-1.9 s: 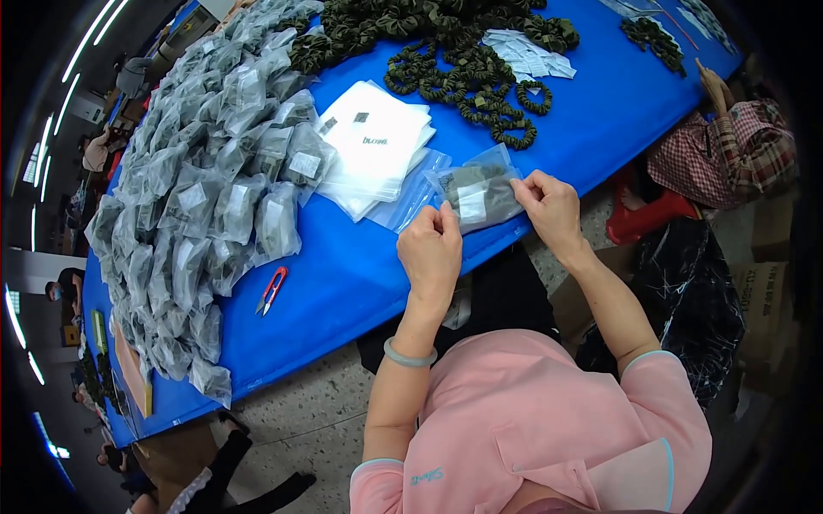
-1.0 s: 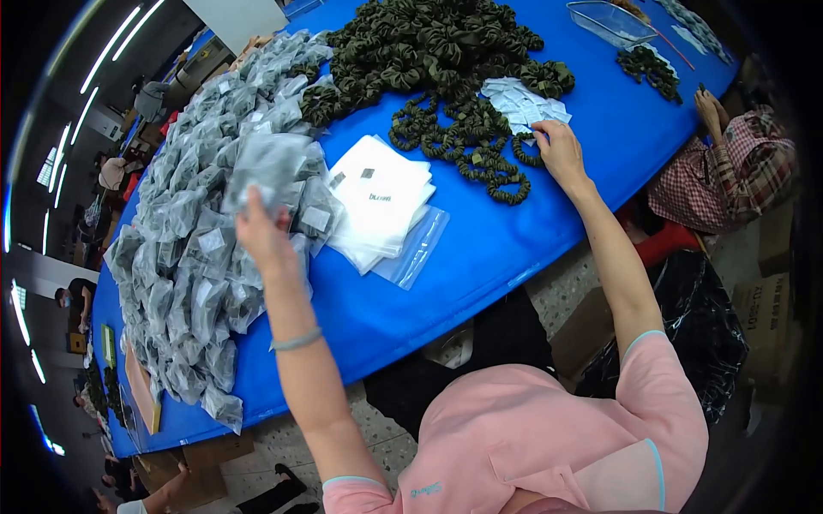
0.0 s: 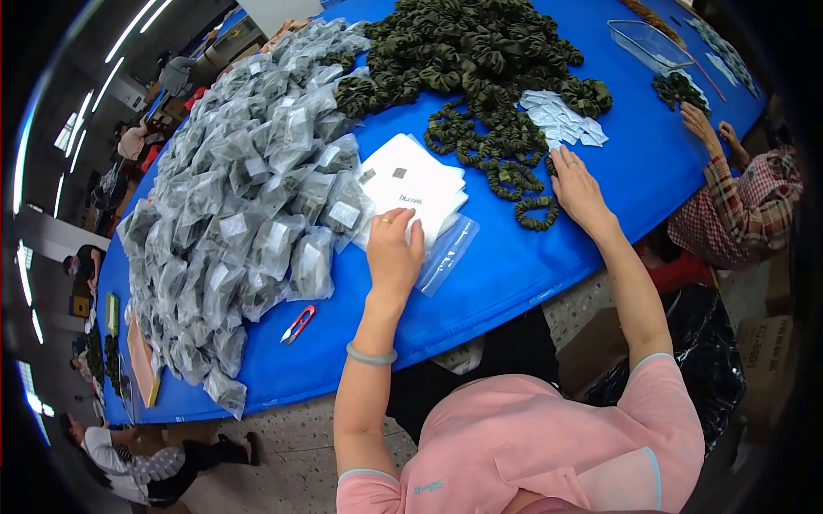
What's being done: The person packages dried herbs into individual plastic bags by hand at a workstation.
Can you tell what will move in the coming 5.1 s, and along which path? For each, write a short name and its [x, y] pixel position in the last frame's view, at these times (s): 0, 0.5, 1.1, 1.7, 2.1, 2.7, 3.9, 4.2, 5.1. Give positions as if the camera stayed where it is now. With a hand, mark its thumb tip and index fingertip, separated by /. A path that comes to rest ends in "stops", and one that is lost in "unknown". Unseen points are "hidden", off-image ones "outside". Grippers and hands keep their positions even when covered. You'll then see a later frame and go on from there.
frosted plastic bag: [411, 190] [411, 190] [411, 190] [411, 190] [411, 190] [411, 190] [399, 213] [409, 219] [467, 209]
thin green scrunchie: [554, 163] [571, 148] [565, 48] [592, 55] [608, 59] hidden hidden hidden hidden
large green scrunchie: [585, 96] [585, 96] [585, 96] [585, 96] [585, 96] [583, 82] [417, 188] [421, 201] [449, 215]
left hand: [413, 229]/[407, 212] [409, 235]/[406, 213] [446, 222]/[435, 199] [396, 239]/[401, 230] [406, 239]/[406, 229] [396, 236]/[395, 236] [406, 202]/[387, 196] [386, 183]/[394, 188] [463, 227]/[473, 223]
right hand: [552, 177]/[553, 153] [570, 158]/[571, 138] [550, 51]/[555, 36] [578, 105]/[580, 93] [606, 77]/[612, 57] [586, 94]/[586, 82] [439, 211]/[424, 181] [442, 215]/[422, 186] [470, 261]/[458, 223]

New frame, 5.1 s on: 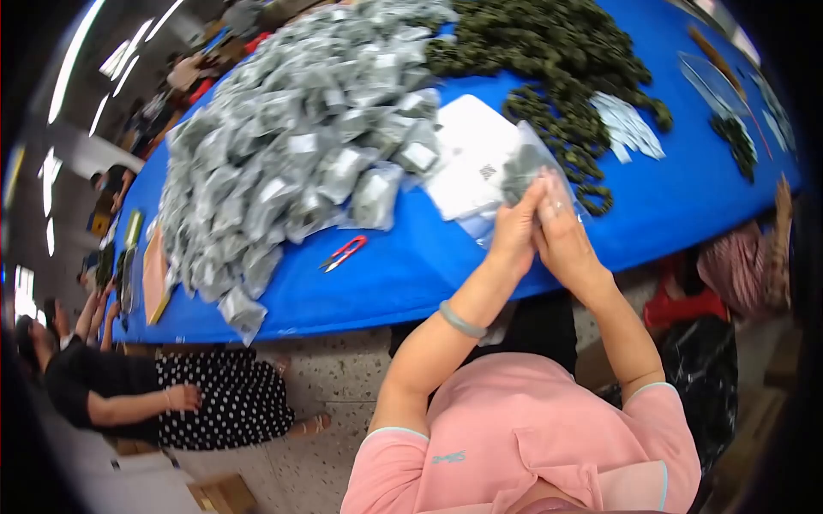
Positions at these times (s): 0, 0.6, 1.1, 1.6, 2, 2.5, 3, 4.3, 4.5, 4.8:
frosted plastic bag: [534, 177] [545, 237] [542, 226] [544, 226] [537, 224] [535, 219] [541, 225] [548, 245] [541, 227] [542, 239]
large green scrunchie: [523, 173] [559, 237] [562, 232] [562, 225] [553, 221] [547, 212] [544, 218] [560, 234] [551, 230] [550, 238]
small white sachet: hidden hidden [555, 287] [561, 264] [547, 232] [538, 208] [538, 211] [550, 223] [544, 230] [544, 242]
left hand: [536, 185]/[542, 188] [551, 256]/[528, 228] [547, 259]/[559, 233] [553, 253]/[562, 243] [551, 253]/[560, 245] [537, 247]/[541, 239] [527, 268]/[519, 291] [520, 265]/[533, 258] [522, 266]/[526, 265] [513, 254]/[509, 264]
right hand: [534, 220]/[533, 180] [572, 264]/[591, 233] [563, 284]/[566, 273] [573, 266]/[572, 263] [572, 257]/[568, 251] [555, 240]/[569, 206] [539, 286]/[540, 276] [603, 282]/[594, 268] [580, 272]/[578, 273] [582, 246]/[577, 249]

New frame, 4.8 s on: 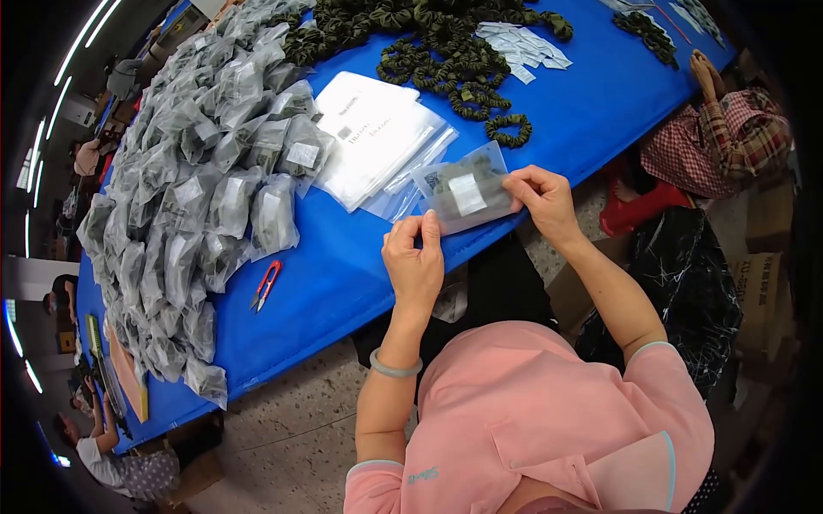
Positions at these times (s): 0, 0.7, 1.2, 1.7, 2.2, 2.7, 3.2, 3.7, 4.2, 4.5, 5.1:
frosted plastic bag: [465, 191] [457, 193] [133, 195] [287, 304] stops
thin green scrunchie: hidden [472, 102] [472, 102] [472, 102] [467, 92] [502, 53] [512, 49] [451, 151] hidden hidden hidden
large green scrunchie: hidden hidden hidden hidden hidden hidden [392, 35] [441, 148] [451, 132] [495, 118] [496, 122]
small white sachet: [467, 194] [453, 193] [395, 227] [332, 267] [273, 307] stops
small white sachet: hidden hidden [522, 64] [517, 62] [511, 60] [504, 58] [513, 54] hidden hidden hidden hidden
left hand: [433, 222]/[434, 233] [443, 181]/[409, 165] [115, 193]/[117, 221] [158, 165]/[122, 169] [372, 142]/[362, 120] [399, 31]/[383, 33] [385, 36]/[387, 46] [437, 166]/[443, 164] [381, 167]/[378, 162] [383, 168]/[377, 168] [370, 152]/[366, 156]
right hand: [508, 185]/[504, 190] [512, 140]/[507, 119] [520, 75]/[527, 70] [478, 104]/[482, 84] [474, 94]/[469, 73] [513, 51]/[499, 42] [517, 50]/[509, 37] [456, 191]/[435, 142] [468, 159]/[448, 125] [507, 118]/[493, 104] [511, 121]/[496, 107]

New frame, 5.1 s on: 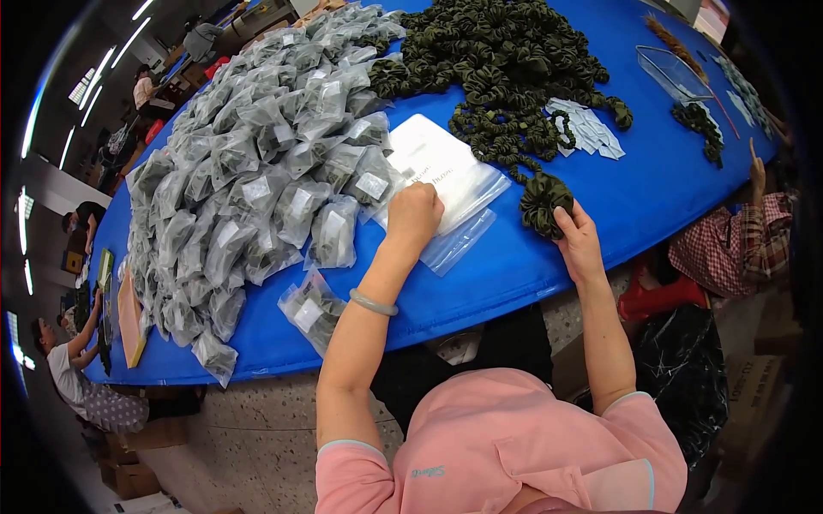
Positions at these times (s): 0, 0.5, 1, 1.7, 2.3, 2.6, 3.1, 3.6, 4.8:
frosted plastic bag: [445, 175] [490, 228] [502, 210] [536, 187] [494, 229] [508, 232] [508, 240] [513, 246] [519, 252]
large green scrunchie: [545, 206] [525, 239] [502, 270] [521, 231] [480, 219] [495, 220] [499, 229] [502, 232] [516, 245]
small white sachet: hidden hidden hidden hidden hidden [500, 211] [511, 220] [512, 225] [524, 236]
left hand: [430, 203]/[426, 205] [488, 257]/[487, 259] [495, 241]/[494, 233] [509, 241]/[503, 244] [488, 231]/[502, 228] [487, 234]/[502, 231] [498, 285]/[483, 293] [495, 291]/[495, 313] [496, 289]/[499, 283]
right hand: [558, 208]/[549, 191] [538, 257]/[540, 222] [524, 265]/[512, 235] [538, 248]/[533, 212] [490, 251]/[488, 215] [541, 264]/[557, 217] [531, 265]/[545, 235] [508, 302]/[508, 298] [552, 285]/[545, 275]

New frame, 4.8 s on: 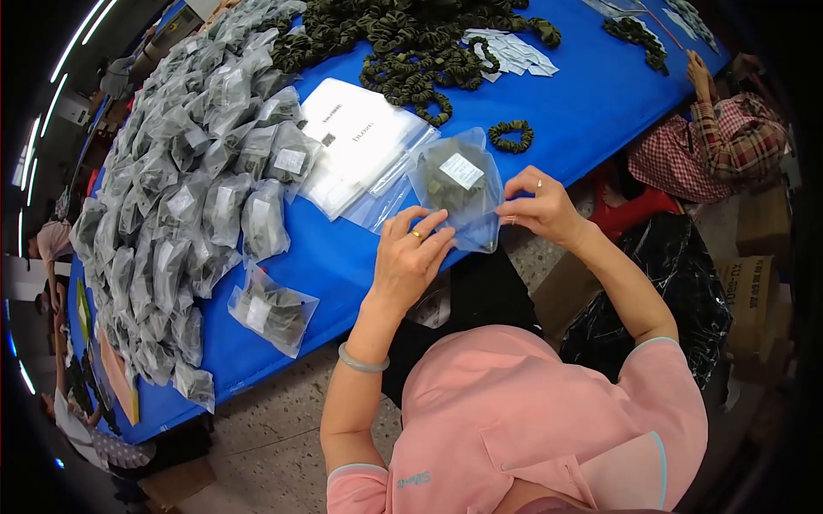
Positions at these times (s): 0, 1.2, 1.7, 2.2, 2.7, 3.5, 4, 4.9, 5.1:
frosted plastic bag: [273, 311] [273, 311] [273, 311] [273, 311] [291, 302] hidden hidden hidden hidden
frosted plastic bag: [458, 188] [473, 189] [474, 193] [141, 99] hidden hidden hidden hidden hidden
large green scrunchie: [454, 181] [470, 186] [483, 183] hidden hidden hidden hidden hidden hidden
thin green scrunchie: [511, 135] [511, 135] [511, 135] [511, 135] [511, 135] [511, 135] [511, 135] [511, 128] [554, 40]
small white sachet: [460, 170] [473, 186] [486, 181] hidden hidden hidden hidden hidden hidden
small white sachet: hidden hidden hidden hidden hidden [510, 44] [529, 59] [517, 121] hidden
left hand: [442, 233]/[444, 226] [436, 199]/[406, 184] [454, 188]/[399, 171] [176, 138]/[150, 154] [268, 295]/[262, 287] [435, 146]/[433, 141] [429, 154]/[430, 151] stops
right hand: [505, 215]/[494, 205] [723, 308]/[717, 294] [498, 154]/[499, 151] [380, 159]/[372, 136] [467, 159]/[464, 149] [515, 43]/[516, 39] [531, 57]/[526, 53] [525, 127]/[518, 105] [557, 51]/[552, 35]

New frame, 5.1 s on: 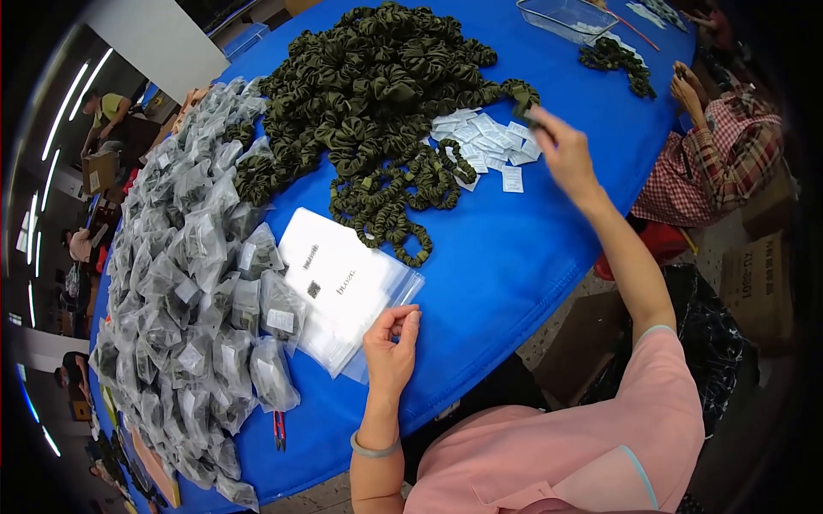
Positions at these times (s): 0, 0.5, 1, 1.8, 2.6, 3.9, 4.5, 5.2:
frosted plastic bag: [341, 283] [341, 283] [341, 283] [333, 290] [346, 304] [408, 310] [404, 324] [410, 331]
large green scrunchie: [521, 98] [516, 94] [549, 153] [407, 324] [376, 316] [400, 310] [399, 316] [398, 331]
left hand: [416, 316]/[418, 308] [412, 319]/[411, 311] [360, 317]/[355, 313] [357, 322]/[355, 324] [354, 324]/[340, 316] [411, 344]/[398, 324] [412, 367]/[421, 381] [409, 367]/[420, 381]
right hand: [538, 138]/[531, 118] [516, 106]/[521, 85] [561, 152]/[552, 146] [430, 316]/[415, 295] [389, 325]/[367, 298] [441, 314]/[438, 280] [438, 363]/[435, 360] [484, 360]/[485, 363]

